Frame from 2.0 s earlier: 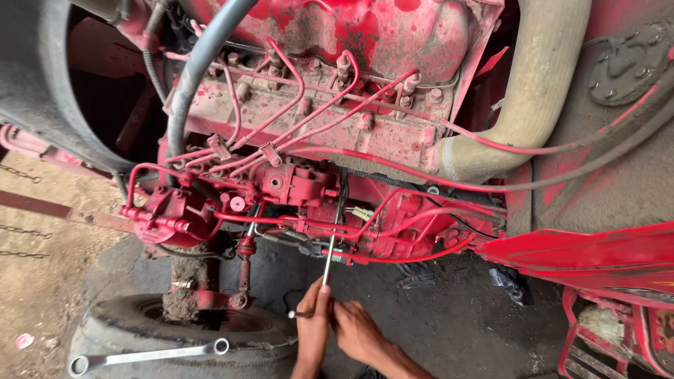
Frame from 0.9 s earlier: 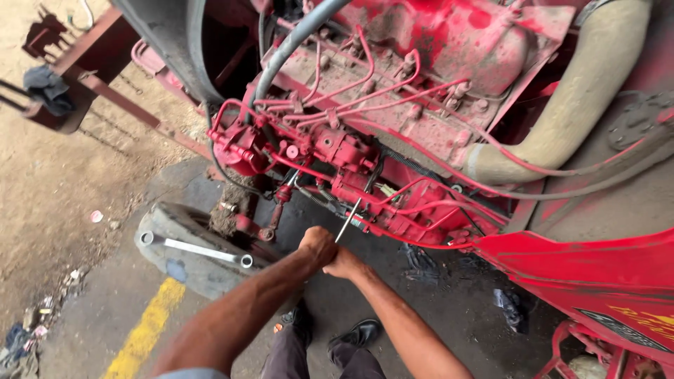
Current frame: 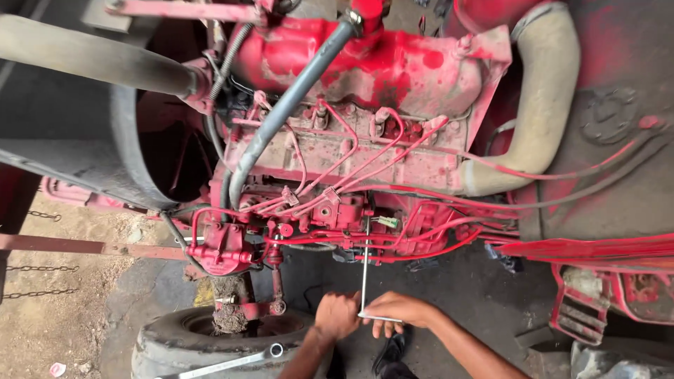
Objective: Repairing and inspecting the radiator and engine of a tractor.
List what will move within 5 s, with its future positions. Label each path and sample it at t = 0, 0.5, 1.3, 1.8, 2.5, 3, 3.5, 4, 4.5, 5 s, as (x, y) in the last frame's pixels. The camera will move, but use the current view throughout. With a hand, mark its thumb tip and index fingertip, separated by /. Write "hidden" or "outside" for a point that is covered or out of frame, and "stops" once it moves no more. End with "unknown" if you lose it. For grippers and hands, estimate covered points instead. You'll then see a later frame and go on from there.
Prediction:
steel T-handle socket wrench: (365, 276) (372, 278) (362, 288) (363, 279) (368, 291) (369, 285) stops
left hand: (361, 318)/(355, 310) (374, 303)/(378, 307) (366, 347)/(344, 333) (369, 323)/(357, 307) (390, 338)/(414, 330) (332, 321)/(340, 309) (367, 278)/(372, 277) (375, 274)/(380, 277) stops
right hand: (366, 322)/(371, 330) (361, 310)/(363, 329) (366, 305)/(351, 303) (383, 290)/(360, 291) (366, 313)/(334, 326) (369, 330)/(364, 312) (365, 336)/(367, 325) (369, 332)/(374, 313) (348, 338)/(344, 324) (375, 323)/(356, 309)

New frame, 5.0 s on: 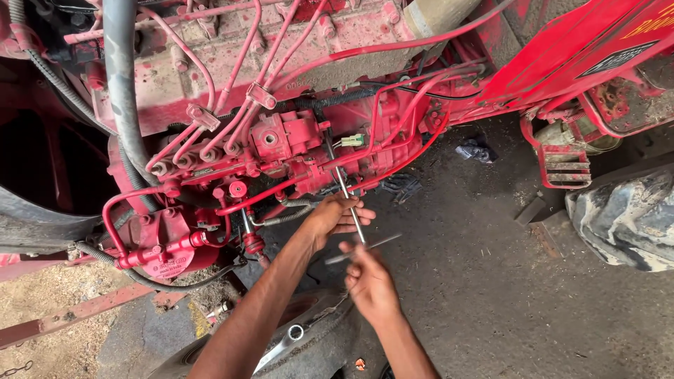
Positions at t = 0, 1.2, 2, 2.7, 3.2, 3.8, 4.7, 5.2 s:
steel T-handle socket wrench: (352, 211) (353, 225) (369, 306) (496, 294) (639, 177) outside outside hidden
left hand: (354, 196)/(361, 204) (358, 215)/(363, 222) (362, 347)/(367, 360) (450, 328)/(432, 344) (650, 222)/(623, 216) outside outside outside
right hand: (372, 243)/(348, 239) (377, 268)/(372, 257) (403, 238)/(392, 230) (586, 247)/(562, 244) outside outside outside outside

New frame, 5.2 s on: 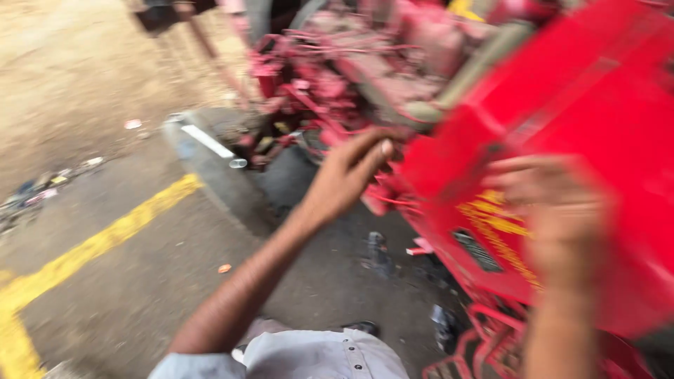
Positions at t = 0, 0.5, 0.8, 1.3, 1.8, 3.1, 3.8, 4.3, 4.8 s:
left hand: (393, 150)/(407, 141) (118, 171)/(143, 161) (97, 120)/(125, 112) (95, 24)/(109, 23) outside outside outside outside outside
right hand: (536, 175)/(526, 169) (108, 221)/(96, 199) (113, 103)/(114, 87) (116, 39)/(121, 44) (187, 11)/(182, 13) outside outside outside outside

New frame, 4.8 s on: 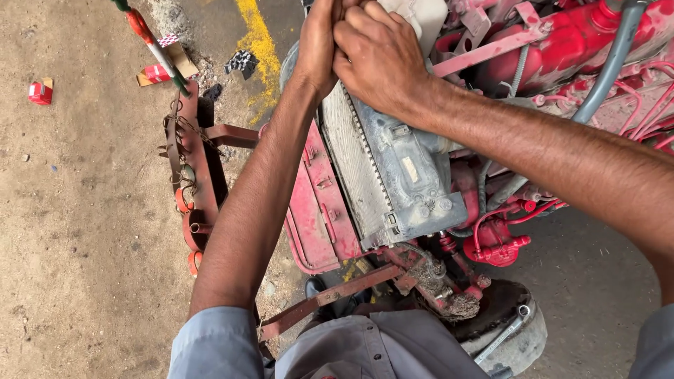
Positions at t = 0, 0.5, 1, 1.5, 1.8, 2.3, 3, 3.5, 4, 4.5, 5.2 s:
round metal radiator cap: hidden (355, 68) (361, 63) (379, 46) (368, 44) (369, 40) (371, 38) (368, 35) (370, 25) (369, 22) (364, 29)
left hand: outside outside outside (373, 19)/outside (378, 67)/(366, 12) (384, 62)/(352, 26) (389, 50)/(356, 23) (389, 47)/(365, 11) (390, 37)/(340, 21) (386, 40)/(345, 14) (369, 47)/outside
right hand: (340, 57)/(348, 47) (343, 60)/(353, 54) (343, 61)/(347, 49) (389, 26)/(383, 6) (391, 51)/(385, 31) (391, 46)/(386, 47) (391, 46)/(391, 40) (393, 43)/(400, 32) (394, 38)/(400, 26) (392, 28)/(387, 24) (390, 36)/(395, 35)

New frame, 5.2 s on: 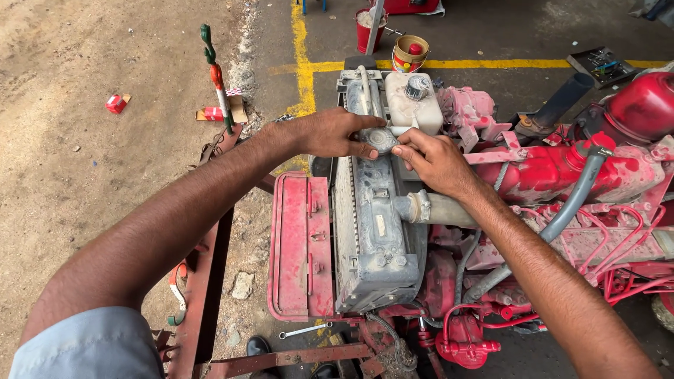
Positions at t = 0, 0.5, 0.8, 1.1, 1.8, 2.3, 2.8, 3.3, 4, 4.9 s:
round metal radiator cap: (379, 140) (384, 140) (386, 139) (386, 138) (387, 136) (388, 135) (425, 81) (429, 86) (433, 184) (433, 184)
left hand: (378, 153)/(383, 121) (381, 126)/(388, 129) (383, 122)/(389, 123) (399, 83)/(401, 79) (412, 124)/(400, 117) (395, 89)/(406, 86) (388, 101)/(406, 110) (403, 125)/(399, 127) (398, 138)/(405, 124) (359, 259)/(357, 260)
right hand: (397, 150)/(402, 150) (392, 151)/(395, 126) (383, 157)/(386, 128) (361, 139)/(366, 130) (366, 170)/(350, 140) (371, 159)/(385, 126) (417, 118)/(415, 81) (438, 72)/(444, 58) (444, 173)/(453, 157) (342, 220)/(339, 206)

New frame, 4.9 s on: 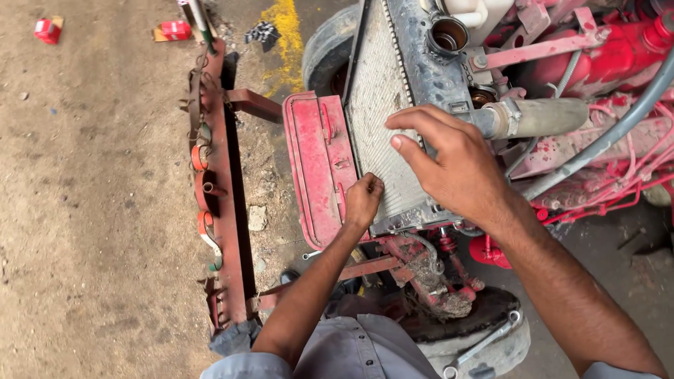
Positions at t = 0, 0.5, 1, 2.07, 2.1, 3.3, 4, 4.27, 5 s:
left hand: (379, 184)/(377, 184) (276, 175)/(288, 179) (355, 200)/(358, 192) (295, 160)/(311, 165) (283, 160)/(295, 164) (390, 131)/(390, 128) (390, 83)/(390, 65) (392, 86)/(393, 70) (320, 120)/(326, 127)
right hand: (393, 145)/(388, 129) (396, 128)/(395, 121) (396, 122)/(397, 116) (409, 116)/(407, 115) (410, 115)/(408, 114) (423, 112)/(417, 106) (424, 112)/(418, 108) (426, 113)/(420, 108) (427, 111)/(421, 103)

